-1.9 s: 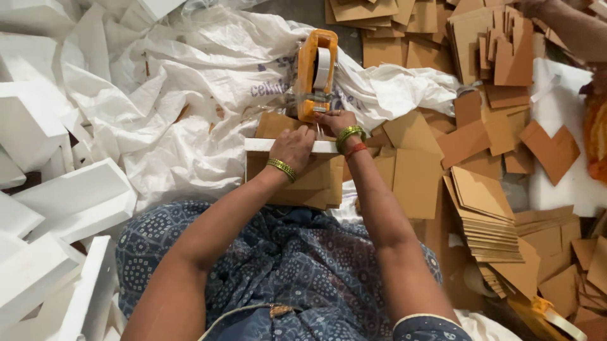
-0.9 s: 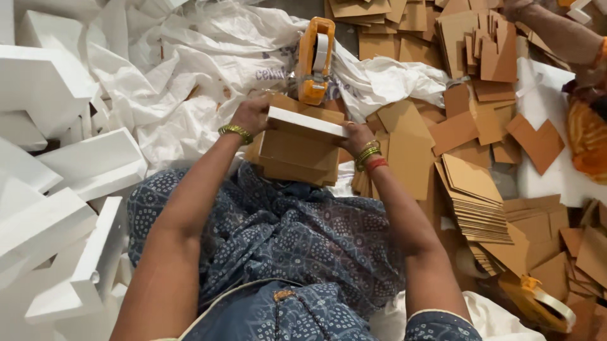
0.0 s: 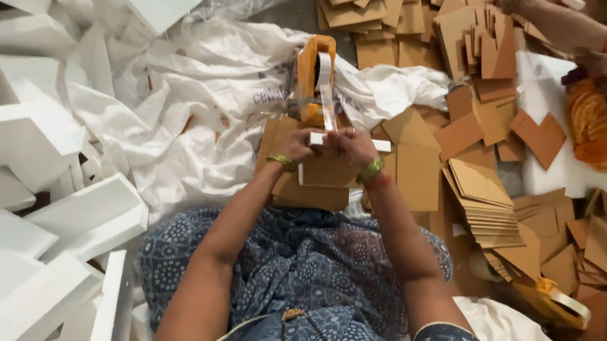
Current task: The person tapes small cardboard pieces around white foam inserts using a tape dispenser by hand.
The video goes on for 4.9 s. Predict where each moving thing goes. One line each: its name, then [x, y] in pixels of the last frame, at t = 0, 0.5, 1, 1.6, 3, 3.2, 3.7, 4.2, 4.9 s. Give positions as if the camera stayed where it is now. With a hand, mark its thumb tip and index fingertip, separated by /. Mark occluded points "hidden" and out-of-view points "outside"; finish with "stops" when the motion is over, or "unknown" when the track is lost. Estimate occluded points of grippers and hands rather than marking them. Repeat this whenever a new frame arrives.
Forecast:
white foam corner insert with taped cardboard: [347, 154] [348, 156] [346, 160] [347, 162] [341, 161] [340, 164] outside hidden hidden
white L-shaped foam insert: [45, 296] [45, 296] [45, 296] [45, 296] [45, 296] [45, 296] [45, 296] [69, 266] [354, 153]
left hand: [317, 154]/[325, 138] [313, 156]/[324, 142] [319, 158]/[320, 144] [324, 164]/[321, 153] [322, 162]/[314, 150] [310, 164]/[310, 145] [171, 201]/[158, 169] [118, 248]/[85, 214] [328, 124]/[330, 109]
right hand: [333, 134]/[331, 136] [322, 165]/[319, 165] [337, 154]/[341, 161] [322, 120]/[323, 127] [355, 150]/[358, 133] [367, 168]/[365, 152] outside [381, 154]/[380, 131] [372, 146]/[385, 125]

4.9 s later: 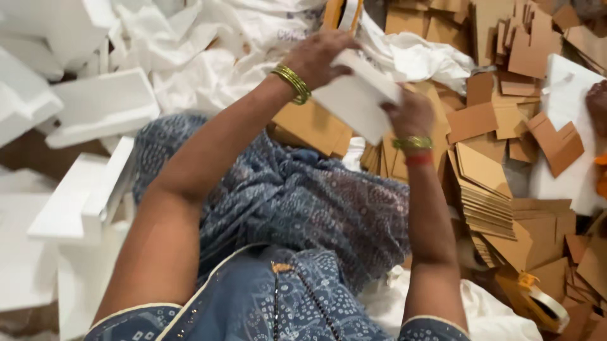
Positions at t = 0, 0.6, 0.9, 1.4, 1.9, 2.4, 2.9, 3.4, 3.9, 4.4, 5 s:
white L-shaped foam insert: [358, 95] [385, 118] [318, 117] [314, 107] [312, 103] [310, 100] [291, 97] [320, 103] [315, 108] [273, 109] [275, 107]
brown rectangular cardboard sheet: [417, 150] [417, 150] [417, 150] [417, 150] [417, 150] [417, 150] [417, 150] [419, 142] [375, 64] [326, 96] [323, 104]
creased brown cardboard sheet: [311, 123] [310, 112] [326, 88] [330, 78] [315, 71] [314, 66] [293, 63] [329, 72] [307, 68] [266, 106] [328, 73]
left hand: [338, 69]/[343, 54] [299, 85]/[314, 68] [301, 76]/[307, 74] [306, 104]/[315, 85] [292, 66]/[292, 86] [287, 65]/[292, 81] [286, 91]/[279, 76] [303, 99]/[299, 84] [302, 96]/[300, 86] [300, 84]/[291, 83] [297, 105]/[290, 90]
right hand: [376, 103]/[394, 84] [406, 140]/[428, 128] [343, 123]/[352, 105] [335, 106]/[353, 83] [338, 112]/[350, 90] [336, 106]/[348, 81] [308, 96]/[315, 74] [407, 159]/[440, 151] [380, 114]/[380, 96] [317, 134]/[309, 117] [311, 140]/[299, 122]

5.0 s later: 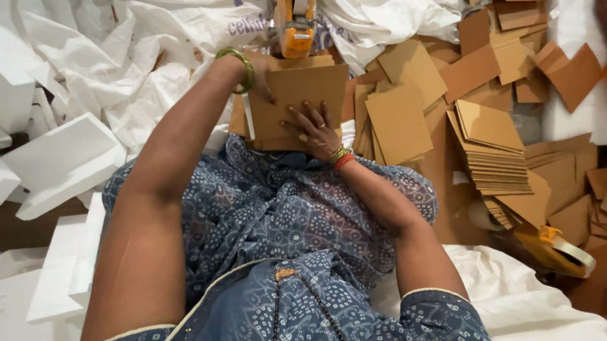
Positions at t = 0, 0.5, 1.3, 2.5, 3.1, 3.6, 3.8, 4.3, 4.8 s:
white L-shaped foam insert: [249, 114] [302, 82] [275, 81] [279, 77] [282, 79] [281, 87] [281, 87] [284, 82] [279, 85]
brown rectangular cardboard sheet: [297, 104] [293, 113] [275, 109] [274, 105] [279, 107] [280, 109] [281, 108] [281, 110] [268, 119]
creased brown cardboard sheet: [299, 63] [295, 61] hidden hidden hidden hidden hidden hidden [277, 66]
left hand: [274, 104]/[265, 87] [277, 93]/[278, 80] [281, 92]/[283, 77] [279, 81]/[286, 73] [278, 81]/[288, 73] [279, 85]/[286, 81] [282, 86]/[287, 82] [287, 80]/[287, 77] [254, 88]/[257, 67]
right hand: [299, 135]/[282, 120] [293, 134]/[281, 112] [309, 92]/[309, 70] [314, 100]/[313, 105] [321, 95]/[327, 96] [310, 47]/[307, 52] [310, 53]/[309, 56] [313, 67]/[317, 67] [306, 97]/[310, 76]

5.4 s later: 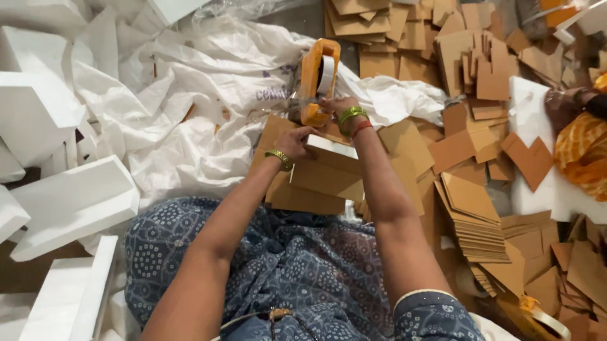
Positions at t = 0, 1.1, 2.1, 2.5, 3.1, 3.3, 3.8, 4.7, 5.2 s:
white L-shaped foam insert: [334, 150] [341, 153] [344, 158] [344, 158] [328, 134] [329, 118] [296, 144] stops
brown rectangular cardboard sheet: [327, 173] [324, 176] [329, 180] [329, 179] [324, 159] [327, 146] [302, 167] [301, 167] [296, 166]
left hand: [316, 156]/[318, 136] [316, 157]/[317, 139] [322, 164]/[318, 148] [320, 163]/[313, 141] [313, 141]/[308, 117] [312, 134]/[297, 106] [299, 146]/[313, 132] [298, 144]/[311, 134] [298, 147]/[310, 136]
right hand: [322, 98]/[326, 106] [317, 157]/[315, 160] [320, 124]/[323, 123] [324, 141]/[325, 128] [339, 150]/[346, 130] [338, 148]/[354, 136] [331, 170]/[333, 170] [330, 160]/[327, 160] [321, 157]/[320, 158]

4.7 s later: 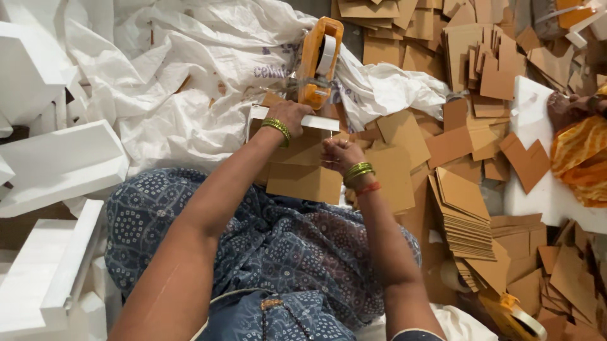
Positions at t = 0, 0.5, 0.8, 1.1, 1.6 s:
right hand: [330, 143]/[326, 143] [320, 141]/[319, 141] [337, 114]/[339, 116] [325, 101]/[322, 105] [319, 110]/[321, 113]

